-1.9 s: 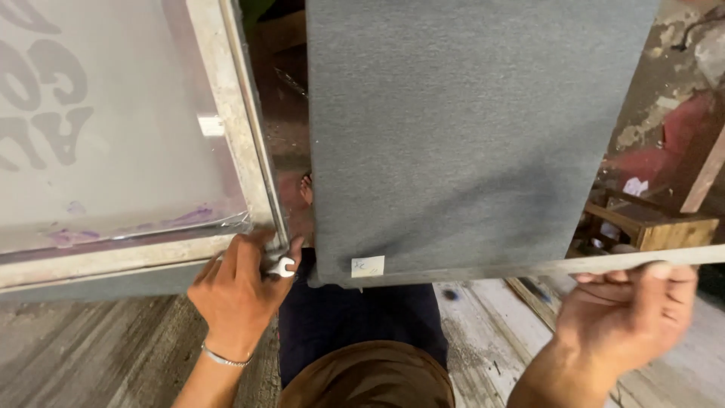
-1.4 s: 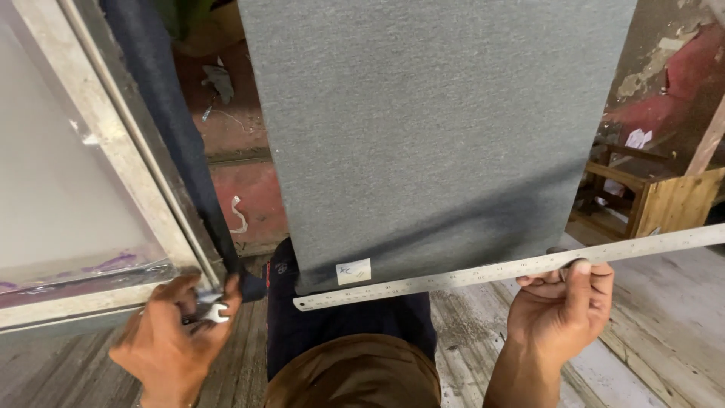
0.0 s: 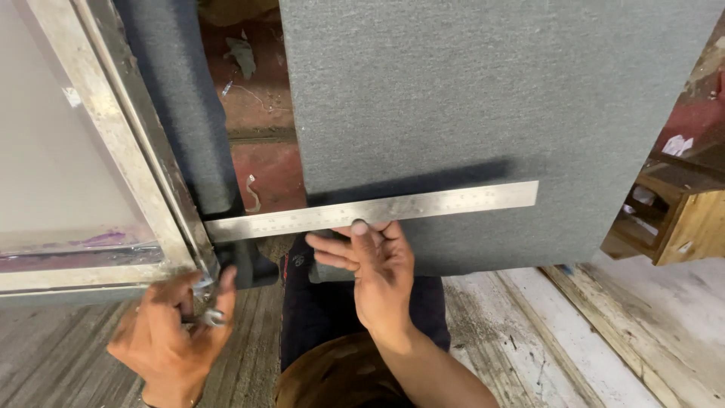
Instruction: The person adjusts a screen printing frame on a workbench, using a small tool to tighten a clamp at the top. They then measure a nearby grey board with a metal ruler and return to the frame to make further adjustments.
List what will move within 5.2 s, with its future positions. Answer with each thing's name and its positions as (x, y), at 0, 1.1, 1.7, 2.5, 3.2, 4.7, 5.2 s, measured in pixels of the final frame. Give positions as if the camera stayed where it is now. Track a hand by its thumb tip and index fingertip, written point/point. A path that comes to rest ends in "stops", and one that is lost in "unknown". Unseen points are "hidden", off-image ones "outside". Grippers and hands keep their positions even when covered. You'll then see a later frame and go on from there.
screen printing frame with blue patch: (57, 159) (79, 177) (79, 177) (79, 177) (79, 177) outside outside
long metal ruler: (362, 212) (335, 192) (309, 179) (312, 174) (311, 170) (121, 199) (121, 199)
small silver wrench: (208, 316) (282, 232) (280, 215) (277, 214) (277, 212) outside outside
left hand: (232, 268)/(198, 274) (233, 213)/(285, 176) (239, 191)/(255, 156) (229, 208)/(249, 152) (230, 204)/(248, 151) outside outside
right hand: (360, 230)/(357, 235) (422, 190)/(432, 176) (406, 174)/(411, 173) (399, 174)/(405, 179) (396, 175)/(404, 179) (197, 281)/(215, 214) (163, 161)/(188, 142)

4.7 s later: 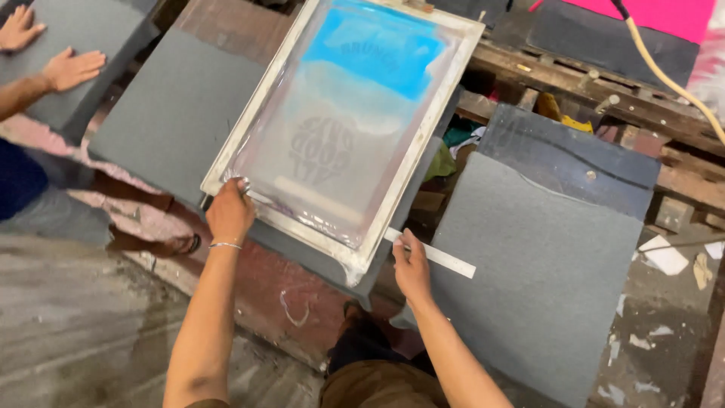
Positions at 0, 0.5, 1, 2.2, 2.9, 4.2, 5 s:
screen printing frame with blue patch: (343, 122) (343, 117) (428, 185) (522, 238) (514, 240) (524, 238) (535, 233)
small silver wrench: (244, 187) (221, 134) (292, 226) (408, 258) hidden hidden (554, 239)
left hand: (244, 189)/(242, 184) (224, 124)/(221, 144) (298, 216)/(297, 238) (432, 263)/(406, 261) (418, 251)/(399, 257) (441, 249)/(418, 253) (577, 223)/(581, 225)
right hand: (399, 243)/(407, 233) (398, 211)/(398, 214) (544, 317)/(541, 306) (626, 355)/(617, 351) (632, 313)/(612, 314) (633, 316)/(613, 315) (575, 252)/(550, 247)

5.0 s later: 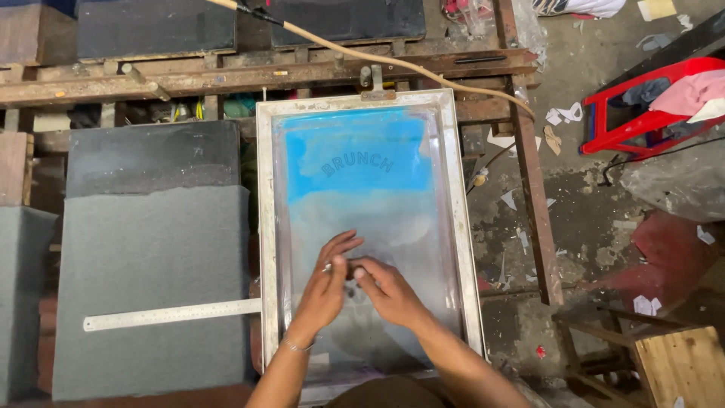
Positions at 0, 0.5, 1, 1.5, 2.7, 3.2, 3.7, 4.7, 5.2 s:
screen printing frame with blue patch: (365, 232) (365, 232) (361, 234) (359, 234) (364, 226) (367, 225) (363, 230) (359, 215) (359, 215)
small silver wrench: (338, 266) (408, 105) (396, 110) (400, 103) (372, 94) (369, 81) (377, 81) (393, 80) (394, 82)
left hand: (334, 254)/(357, 237) (392, 269)/(380, 241) (275, 235)/(249, 221) (273, 230)/(256, 218) (273, 227)/(256, 217) (274, 227)/(259, 217) (275, 226)/(272, 224) (373, 99)/(368, 55) (373, 105)/(378, 62)
right hand: (362, 267)/(350, 266) (415, 112)/(408, 106) (396, 115)/(399, 102) (401, 102)/(399, 95) (381, 103)/(375, 101) (386, 69)/(376, 74) (435, 94)/(429, 96) (414, 69)/(398, 70) (413, 65)/(394, 78)

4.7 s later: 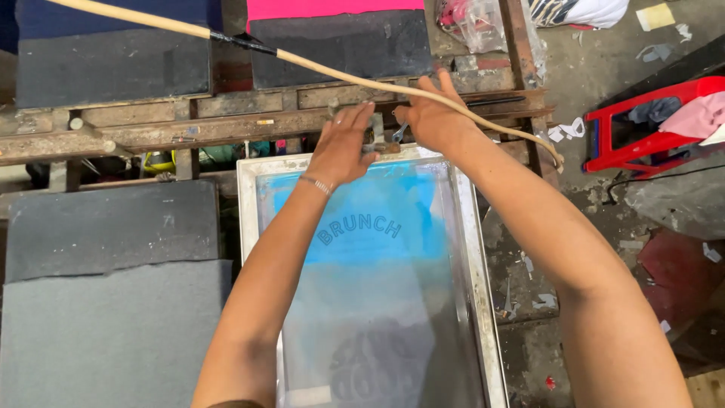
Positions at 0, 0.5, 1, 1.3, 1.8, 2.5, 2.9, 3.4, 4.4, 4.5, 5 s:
small silver wrench: (400, 131) (400, 131) (409, 141) (407, 153) (417, 147) (410, 143) (401, 156) (415, 138) (399, 155) (398, 153) (390, 145)
left hand: (377, 156)/(371, 107) (376, 154)/(380, 105) (369, 135)/(383, 103) (370, 141)/(381, 108) (371, 129)/(380, 116) (373, 132)/(382, 105) (372, 135)/(383, 110) (373, 131)/(381, 112) (378, 151)/(382, 110) (376, 151)/(382, 106) (370, 149)/(363, 147)
right hand: (424, 121)/(405, 119) (422, 114)/(400, 125) (416, 138)/(426, 142) (410, 162)/(416, 166) (430, 157)/(421, 148) (427, 147)/(423, 148) (407, 166)/(407, 170) (422, 136)/(423, 136) (404, 168)/(403, 167) (402, 169)/(402, 168) (397, 152)/(396, 150)

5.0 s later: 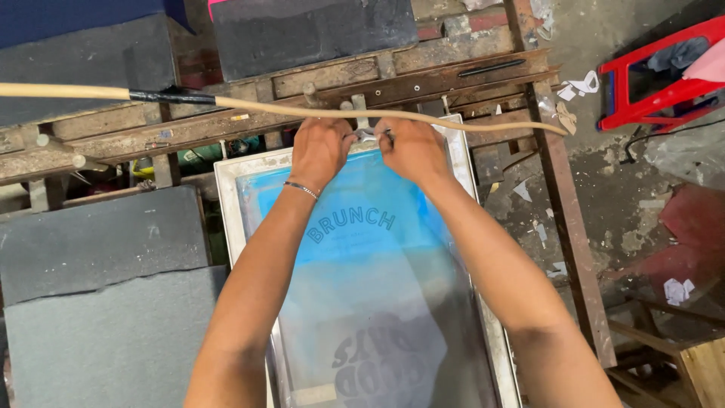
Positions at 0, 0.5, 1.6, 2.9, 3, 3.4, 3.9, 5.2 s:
screen printing frame with blue patch: (365, 281) (366, 285) (365, 292) (365, 292) (365, 290) (365, 290) (369, 301) (370, 288)
long metal ruler: (312, 396) (312, 396) (312, 396) (312, 396) (312, 396) (312, 396) (312, 396) outside
small silver wrench: (374, 133) (364, 136) (364, 137) (363, 136) (361, 136) (353, 151) (445, 286) (520, 381)
left hand: (354, 138)/(346, 137) (269, 200)/(264, 181) (251, 283)/(233, 261) (266, 282)/(237, 259) (263, 283)/(236, 258) (258, 284)/(238, 260) (197, 390)/(193, 378) outside
right hand: (382, 140)/(381, 137) (372, 143)/(370, 139) (374, 148)/(370, 144) (371, 140)/(371, 134) (368, 138)/(371, 135) (352, 165)/(358, 157) (444, 296)/(441, 287) (517, 380)/(510, 388)

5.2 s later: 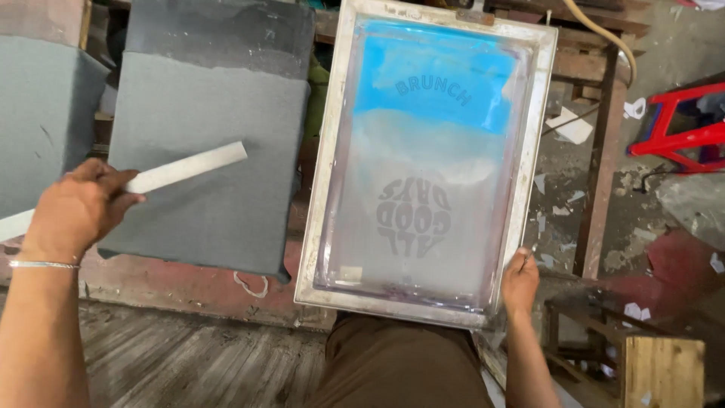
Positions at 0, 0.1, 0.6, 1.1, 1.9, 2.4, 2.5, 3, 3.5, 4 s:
screen printing frame with blue patch: (421, 164) (425, 171) (422, 178) (422, 178) (407, 185) (402, 193) (399, 189) (401, 186) (401, 189) (402, 183)
long metal ruler: (125, 185) (111, 149) outside outside outside stops
small silver wrench: (526, 258) (525, 262) (545, 250) (536, 178) (479, 19) (472, 30) (465, 28) (512, 18) (513, 31) (511, 28)
left hand: (146, 199)/(139, 173) (145, 150)/(140, 131) outside outside (353, 7)/outside (340, 118)/(325, 102) stops
right hand: (525, 254)/(513, 266) (524, 255)/(512, 262) (533, 248)/(541, 230) (513, 183)/(527, 162) (485, 27)/(479, 21) (474, 36)/(470, 35) (470, 38)/(468, 38) (519, 15)/(508, 19) (515, 35)/(507, 35) (516, 28)/(511, 26)

